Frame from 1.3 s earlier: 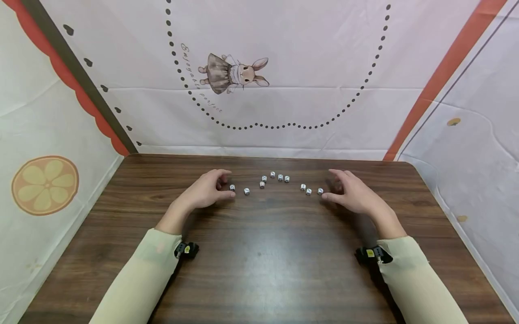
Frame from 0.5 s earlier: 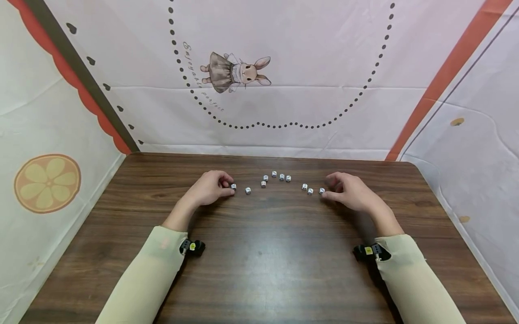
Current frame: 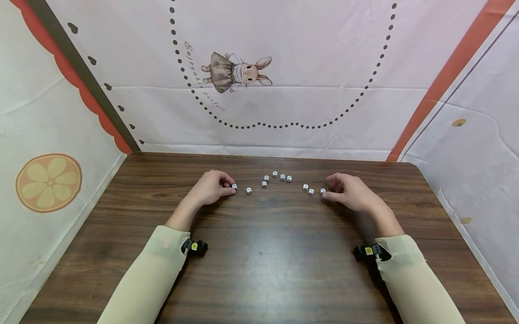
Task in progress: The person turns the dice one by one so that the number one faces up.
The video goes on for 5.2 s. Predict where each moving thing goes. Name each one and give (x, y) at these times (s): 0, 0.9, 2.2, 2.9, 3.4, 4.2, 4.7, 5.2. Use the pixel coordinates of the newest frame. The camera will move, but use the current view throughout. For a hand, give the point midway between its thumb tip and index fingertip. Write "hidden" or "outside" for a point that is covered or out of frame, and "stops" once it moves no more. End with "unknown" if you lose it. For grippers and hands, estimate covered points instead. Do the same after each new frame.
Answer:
small white die: (323, 191) (323, 191) (321, 194) (320, 195) (321, 196) (320, 196) (316, 198) (315, 199)
right hand: (323, 188) (322, 192) (320, 196) (320, 198) (321, 199) (316, 199) stops

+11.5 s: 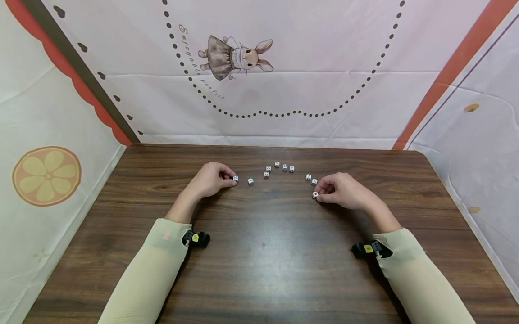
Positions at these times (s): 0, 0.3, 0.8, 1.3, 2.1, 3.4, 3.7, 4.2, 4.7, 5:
small white die: (315, 194) (312, 194) (301, 195) (295, 195) stops
right hand: (314, 198) (311, 198) (299, 198) (294, 198) (296, 196) (326, 184) (317, 183) (310, 184) (311, 186) (311, 188)

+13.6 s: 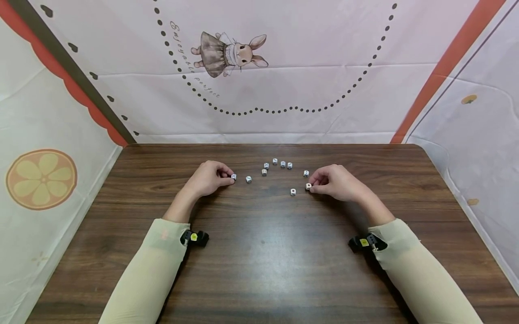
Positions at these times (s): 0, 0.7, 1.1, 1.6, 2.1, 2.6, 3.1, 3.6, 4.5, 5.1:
small white die: (308, 186) (301, 191) stops
right hand: (308, 188) (300, 195) (299, 195) (298, 195) (301, 191) (308, 181) (306, 173) stops

